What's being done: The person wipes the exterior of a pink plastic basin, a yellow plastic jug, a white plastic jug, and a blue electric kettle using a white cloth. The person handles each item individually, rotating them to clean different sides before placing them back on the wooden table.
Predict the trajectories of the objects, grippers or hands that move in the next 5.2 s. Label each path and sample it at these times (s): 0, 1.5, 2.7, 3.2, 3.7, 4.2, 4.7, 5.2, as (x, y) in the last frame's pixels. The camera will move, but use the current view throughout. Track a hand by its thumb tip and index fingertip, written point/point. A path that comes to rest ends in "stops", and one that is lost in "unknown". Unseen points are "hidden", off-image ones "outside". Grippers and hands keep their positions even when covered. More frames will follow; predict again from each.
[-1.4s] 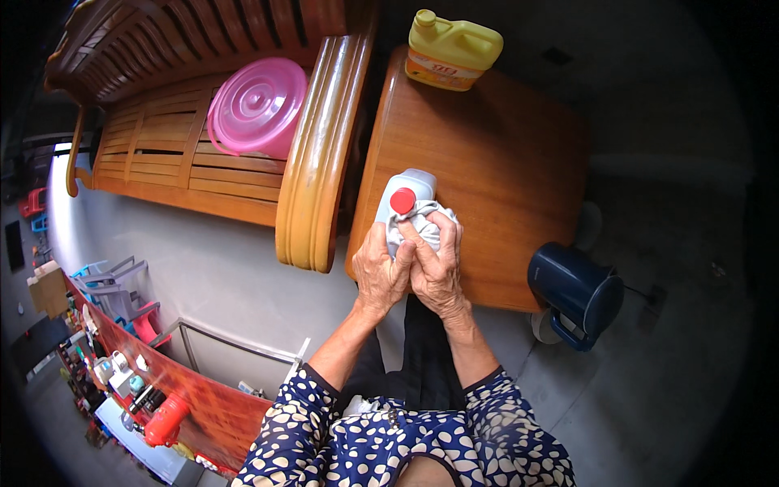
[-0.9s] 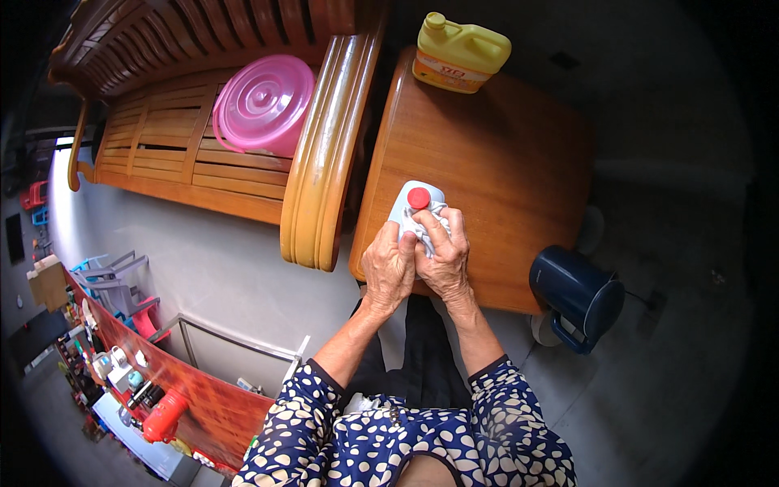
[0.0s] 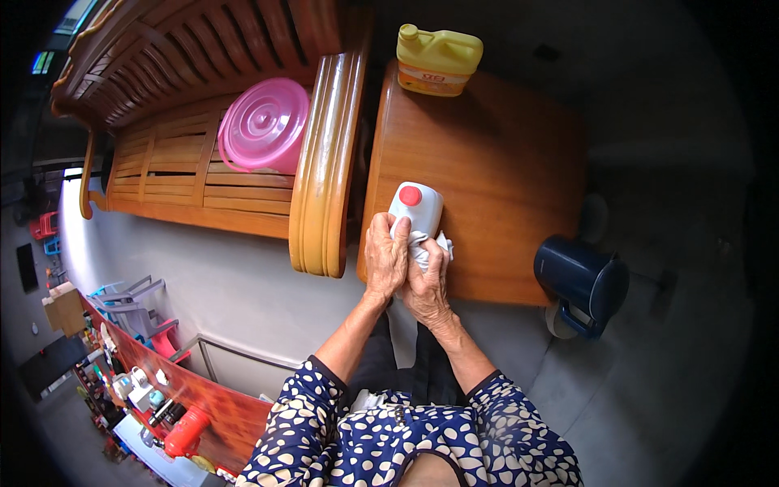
white plastic jug with red cap: (415, 215) (412, 265) (395, 244) (383, 262) (339, 316) (290, 356) (297, 372) (282, 357)
white cloth: (430, 248) (435, 240) (429, 229) (416, 252) (359, 260) (264, 325) (304, 357) (318, 389)
left hand: (407, 222)/(398, 229) (417, 305)/(409, 310) (412, 267)/(375, 242) (382, 291)/(353, 250) (338, 352)/(316, 284) (301, 380)/(289, 320) (314, 397)/(308, 340) (275, 385)/(268, 319)
right hand: (401, 269)/(403, 248) (438, 257)/(429, 240) (428, 238)/(425, 218) (411, 277)/(405, 253) (360, 279)/(355, 257) (285, 356)/(252, 341) (310, 381)/(283, 371) (333, 402)/(295, 400)

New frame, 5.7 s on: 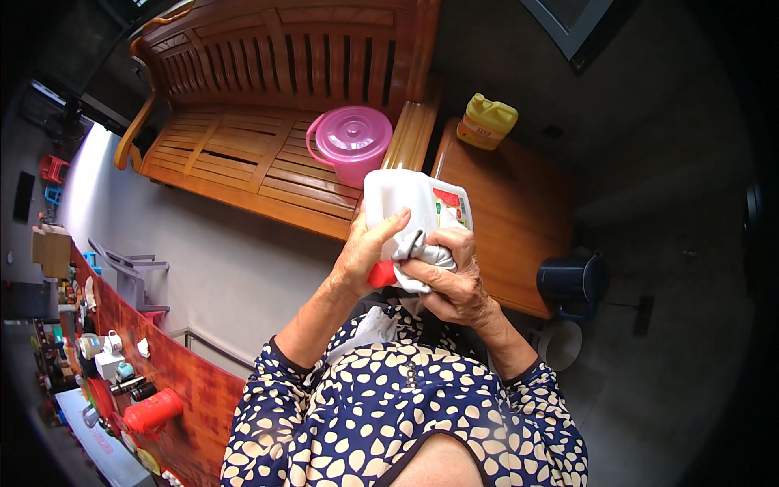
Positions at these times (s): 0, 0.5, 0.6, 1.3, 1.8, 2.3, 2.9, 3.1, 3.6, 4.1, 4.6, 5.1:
white plastic jug with red cap: (411, 219) (397, 230) (403, 235) (416, 270) (410, 268) (396, 235) (380, 175) (375, 170) (370, 174) (374, 182) (379, 173) (383, 172)
white cloth: (422, 258) (428, 217) (441, 198) (453, 218) (441, 211) (467, 202) (449, 189) (446, 181) (414, 234) (462, 199) (427, 216) (454, 168)
left hand: (405, 212)/(404, 192) (402, 234)/(395, 208) (408, 250)/(398, 214) (406, 309)/(385, 243) (399, 306)/(383, 244) (360, 244)/(362, 191) (394, 203)/(343, 175) (388, 193)/(342, 171) (373, 191)/(339, 175) (368, 192)/(344, 175) (375, 188)/(346, 169) (389, 195)/(353, 164)
right hand: (427, 291)/(408, 273) (420, 233)/(417, 214) (432, 209)/(434, 191) (458, 236)/(446, 219) (449, 231)/(433, 212) (462, 207)/(452, 190) (447, 185)/(442, 176) (448, 174)/(440, 168) (426, 201)/(405, 204) (463, 196)/(471, 178) (406, 232)/(420, 205) (454, 170)/(464, 151)

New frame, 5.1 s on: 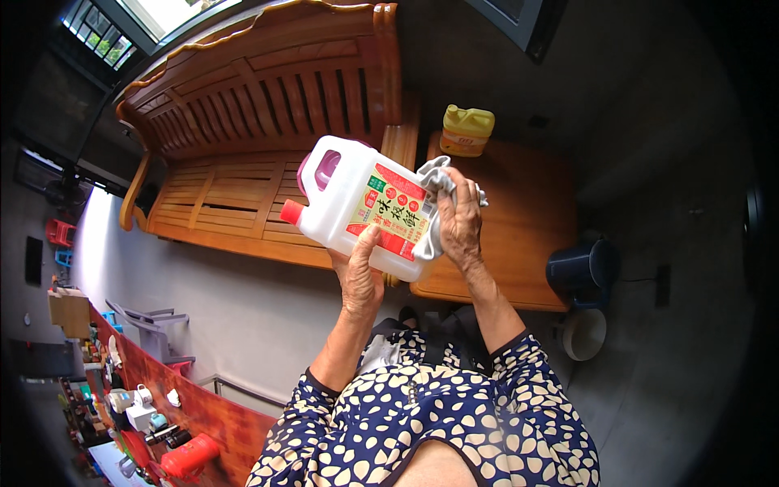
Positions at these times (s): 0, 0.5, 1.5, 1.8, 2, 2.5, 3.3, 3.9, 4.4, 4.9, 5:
white plastic jug with red cap: (366, 208) (367, 210) (394, 224) (419, 225) (417, 220) (426, 225) (429, 228) (415, 234) (425, 237) (406, 234) (408, 232)
white cloth: (436, 189) (421, 221) (413, 204) (443, 190) (430, 209) (452, 188) (475, 179) (457, 199) (478, 172) (477, 227) (481, 231)
left hand: (375, 230)/(339, 204) (376, 227)/(348, 204) (404, 231)/(376, 217) (438, 237)/(401, 217) (447, 236)/(403, 214) (456, 250)/(404, 235) (458, 259)/(403, 238) (432, 262)/(387, 234) (432, 278)/(396, 242) (400, 272)/(365, 235) (399, 271)/(364, 232)
right hand: (436, 191)/(442, 171) (400, 266)/(425, 218) (408, 224)/(397, 201) (440, 201)/(432, 178) (434, 231)/(417, 204) (448, 194)/(441, 177) (469, 183)/(467, 168) (448, 230)/(455, 186) (475, 174)/(453, 160) (466, 214)/(447, 211) (469, 217)/(450, 216)

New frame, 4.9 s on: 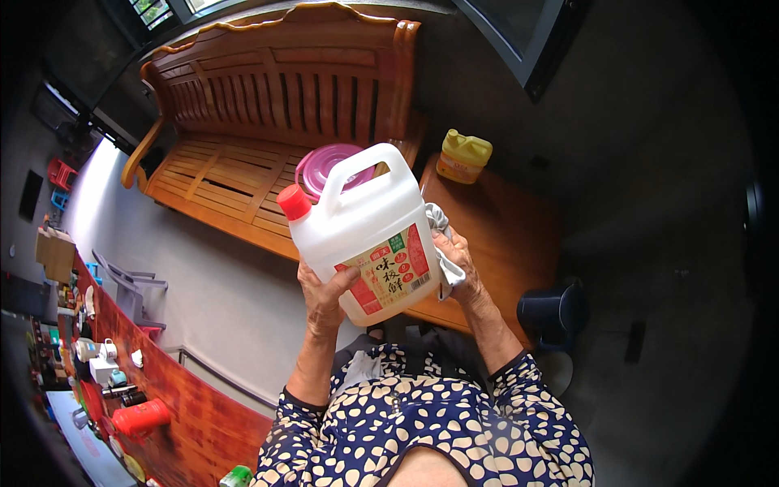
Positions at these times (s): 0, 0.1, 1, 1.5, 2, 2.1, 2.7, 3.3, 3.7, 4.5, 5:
white plastic jug with red cap: (369, 237) (371, 236) (335, 245) (346, 266) (335, 261) (341, 260) (336, 243) (359, 270) (392, 241) (384, 202) (374, 207)
white cloth: (443, 246) (446, 250) (411, 260) (383, 232) (422, 265) (421, 258) (426, 301) (431, 288) (449, 304) (470, 221) (425, 224)
left hand: (355, 271)/(332, 232) (355, 270)/(332, 229) (255, 242)/(290, 201) (270, 246)/(301, 207) (263, 244)/(287, 208) (261, 244)/(286, 206) (249, 240)/(276, 191) (287, 251)/(332, 213) (330, 227)/(350, 187) (413, 260)/(358, 221) (411, 272)/(358, 230)
right hand: (433, 231)/(417, 225) (436, 234)/(420, 231) (408, 252)/(387, 227) (379, 244)/(359, 223) (427, 267)/(412, 248) (429, 261)/(404, 248) (440, 272)/(396, 263) (419, 260)/(384, 262) (431, 250)/(396, 237) (460, 215)/(460, 202) (405, 260)/(404, 217)

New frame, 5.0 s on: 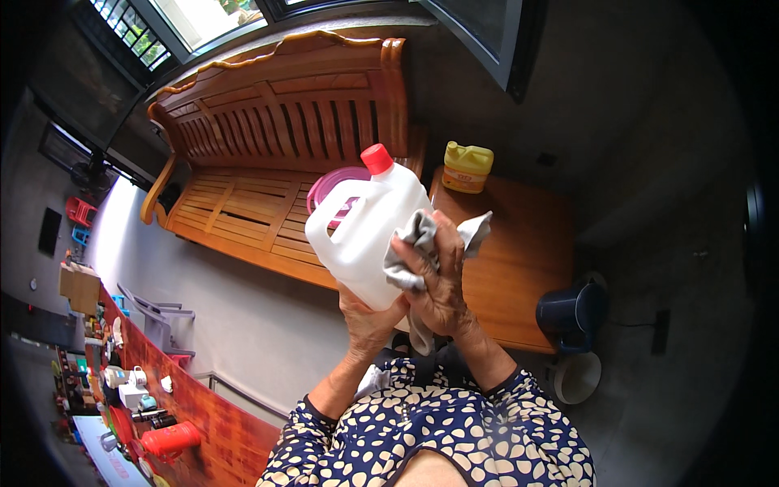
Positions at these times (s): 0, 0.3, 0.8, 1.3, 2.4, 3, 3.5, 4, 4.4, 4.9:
white plastic jug with red cap: (371, 231) (375, 248) (351, 254) (345, 268) (335, 269) (320, 280) (320, 246) (304, 225) (319, 226) (314, 242)
white cloth: (416, 243) (429, 201) (409, 216) (413, 219) (433, 210) (450, 289) (433, 291) (388, 330) (361, 236) (390, 286)
left hand: (412, 289)/(359, 254) (419, 304)/(370, 264) (410, 296)/(360, 261) (412, 297)/(370, 270) (400, 306)/(359, 258) (361, 312)/(344, 259) (369, 285)/(341, 244) (379, 263)/(341, 229) (384, 269)/(366, 242) (394, 287)/(361, 247)
right hand: (401, 279)/(395, 240) (427, 208)/(423, 183) (384, 258)/(381, 219) (382, 256)/(380, 233) (432, 215)/(430, 195) (431, 244)/(406, 245) (436, 255)/(409, 241) (392, 297)/(382, 306) (348, 267)/(332, 240) (379, 313)/(373, 287)

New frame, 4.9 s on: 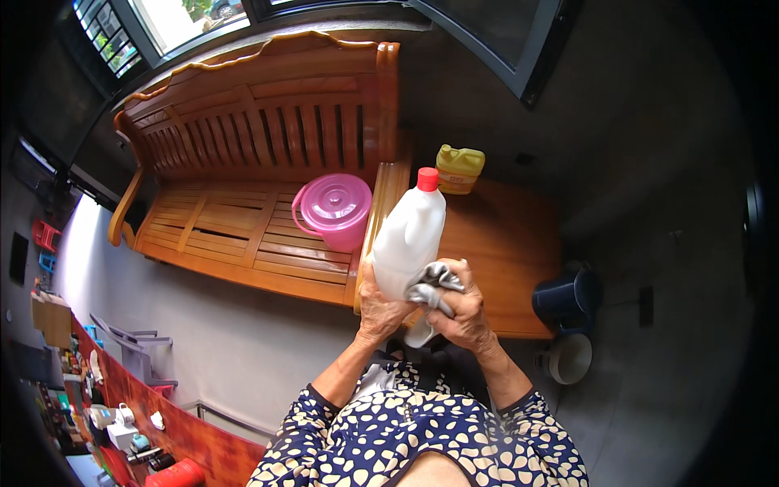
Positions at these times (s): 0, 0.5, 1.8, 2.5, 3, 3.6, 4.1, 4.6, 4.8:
white plastic jug with red cap: (409, 241) (450, 256) (447, 195) (452, 193) stops
white cloth: (432, 286) (479, 246) (478, 178) (494, 191) (515, 186) (489, 206) (574, 348) (595, 319) (594, 326)
dark blue electric kettle: (567, 300) (567, 300) (567, 300) (567, 300) (567, 300) (567, 300) (567, 300) (578, 292) (582, 290)
left hand: (426, 287)/(386, 251) (444, 298)/(422, 265) (460, 221)/(455, 214) (452, 198)/(450, 203) (443, 210)/(445, 214) (429, 252)/(429, 255) (493, 283)/(494, 287) (581, 322)/(572, 328) (581, 315)/(574, 328)
right hand: (421, 315)/(416, 289) (457, 255)/(460, 246) (466, 204)/(463, 194) (483, 202)/(489, 190) (511, 188)/(518, 173) (496, 188)/(502, 171) (582, 335)/(583, 329) (605, 309)/(605, 302) (605, 316)/(605, 309)

